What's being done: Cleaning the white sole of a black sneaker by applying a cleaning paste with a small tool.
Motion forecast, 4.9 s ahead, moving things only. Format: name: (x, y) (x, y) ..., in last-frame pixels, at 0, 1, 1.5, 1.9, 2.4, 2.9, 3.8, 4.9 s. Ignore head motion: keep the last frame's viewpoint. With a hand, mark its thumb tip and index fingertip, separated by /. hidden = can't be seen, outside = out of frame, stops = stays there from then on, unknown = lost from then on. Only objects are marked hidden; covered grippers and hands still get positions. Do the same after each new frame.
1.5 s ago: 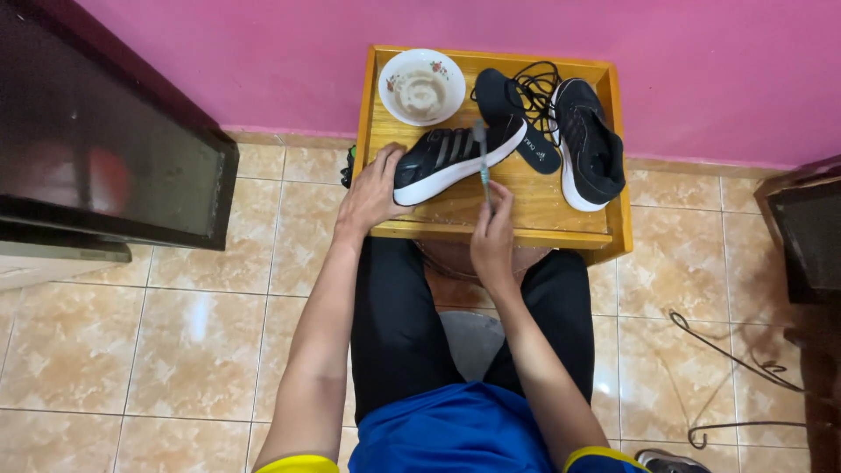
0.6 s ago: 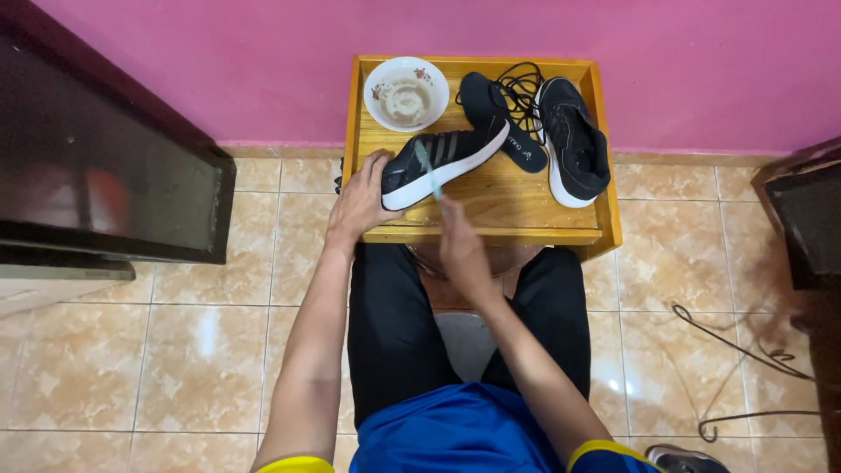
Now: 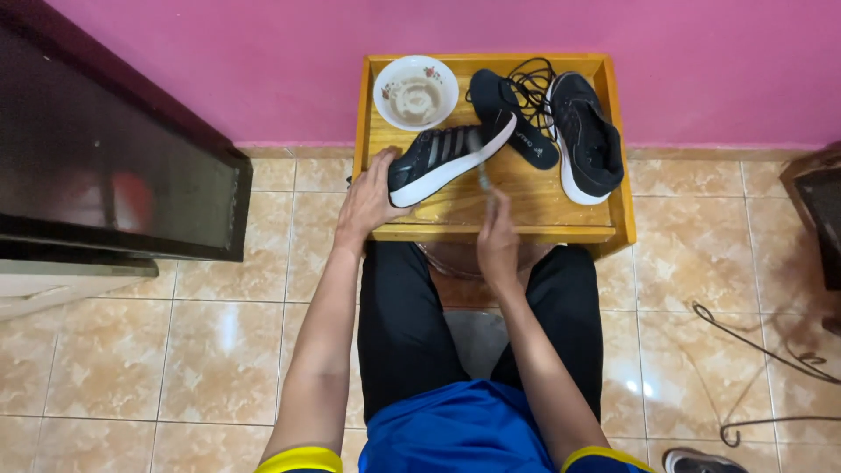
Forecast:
green toothbrush: (482, 172) (457, 182) (463, 198) (437, 203) (443, 206) (480, 181) (488, 153) (435, 188)
right hand: (491, 217)/(488, 188) (467, 224)/(464, 204) (472, 235)/(471, 208) (454, 242)/(445, 216) (457, 239)/(451, 215) (487, 212)/(485, 185) (492, 183)/(494, 160) (440, 223)/(437, 192)

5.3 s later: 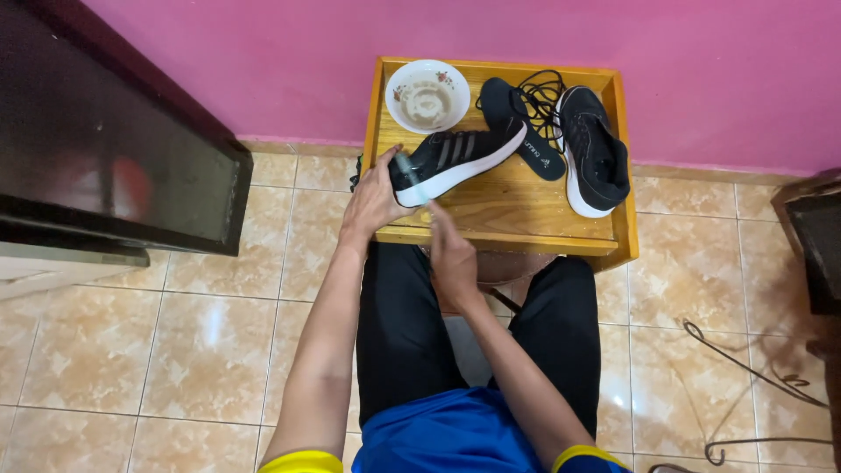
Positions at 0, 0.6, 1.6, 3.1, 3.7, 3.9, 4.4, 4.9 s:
black sneaker with white sole and grey stripes: (456, 159) (452, 156) (457, 159) (444, 156) (438, 156) (439, 154) (444, 158) (448, 158)
green toothbrush: (420, 193) (438, 198) (498, 173) (470, 173) (497, 157) (483, 167) (487, 166) (468, 173)
right hand: (434, 226)/(428, 198) (450, 231)/(448, 204) (502, 202)/(502, 183) (498, 200)/(484, 181) (511, 187)/(505, 167) (502, 191)/(492, 176) (501, 190)/(494, 173) (492, 198)/(479, 177)

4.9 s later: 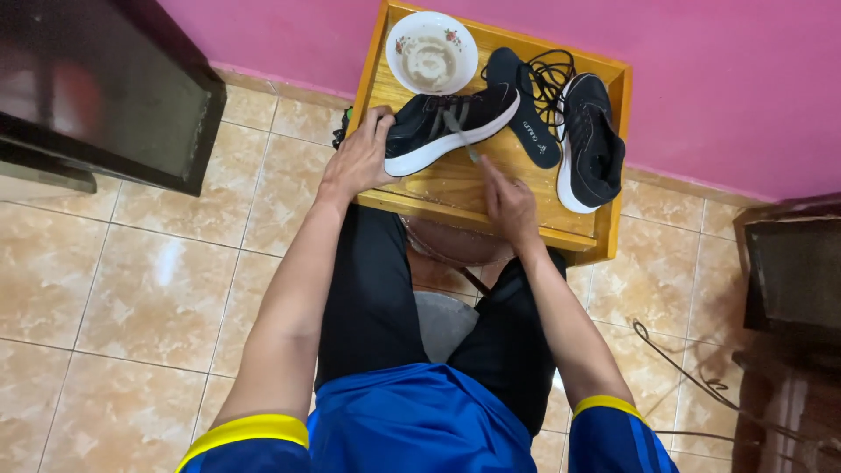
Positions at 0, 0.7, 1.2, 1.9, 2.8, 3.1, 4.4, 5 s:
green toothbrush: (469, 148) (522, 134) (514, 136) (484, 156) (504, 142) (517, 137) stops
left hand: (398, 172)/(394, 120) (395, 173)/(391, 121) (396, 172)/(392, 122) (401, 175)/(394, 122) (405, 182)/(395, 125) (408, 183)/(401, 130) (404, 174)/(401, 107) (396, 163)/(401, 98)
right hand: (489, 179)/(480, 154) (522, 170)/(523, 143) (518, 169)/(516, 145) (500, 184)/(490, 159) (511, 172)/(507, 149) (518, 172)/(521, 146) (519, 177)/(515, 172) (511, 179)/(506, 156)

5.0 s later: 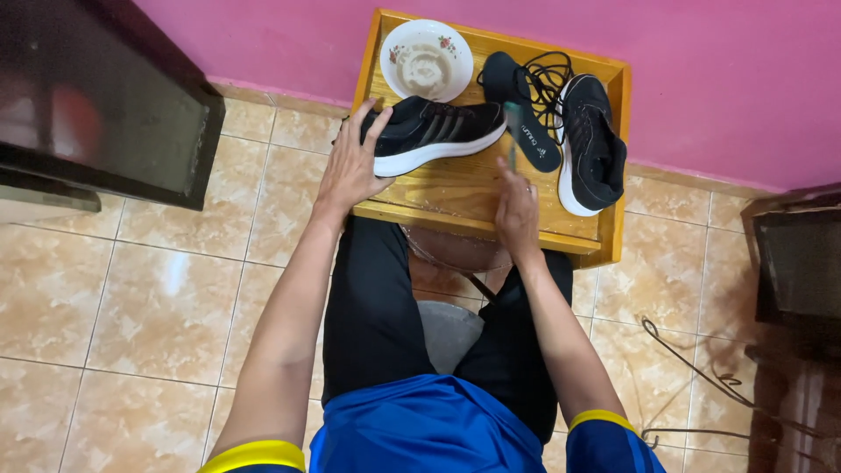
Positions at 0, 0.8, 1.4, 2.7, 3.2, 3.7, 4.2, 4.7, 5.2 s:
green toothbrush: (513, 145) (518, 153) (496, 161) (448, 163) (439, 174) (438, 163) (433, 144) (483, 139) (431, 169)
left hand: (390, 172)/(391, 108) (386, 173)/(397, 129) (390, 178)/(400, 120) (407, 178)/(382, 125) stops
right hand: (506, 186)/(501, 163) (522, 181)/(523, 158) (503, 201)/(502, 176) (473, 196)/(465, 174) (467, 201)/(454, 180) (464, 193)/(457, 173) (449, 175)/(445, 151) (477, 181)/(476, 154) (454, 205)/(450, 183)

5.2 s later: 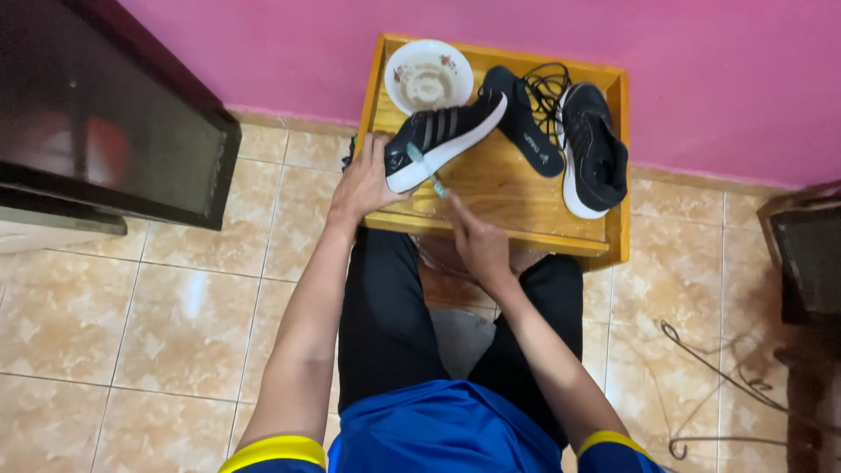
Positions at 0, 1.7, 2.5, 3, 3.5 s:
green toothbrush: (435, 183) (523, 259) (434, 158) (434, 179) (440, 172)
right hand: (459, 216)/(454, 194) (493, 407)/(488, 387) (452, 192)/(441, 164) (447, 209)/(434, 182) (450, 208)/(448, 183)

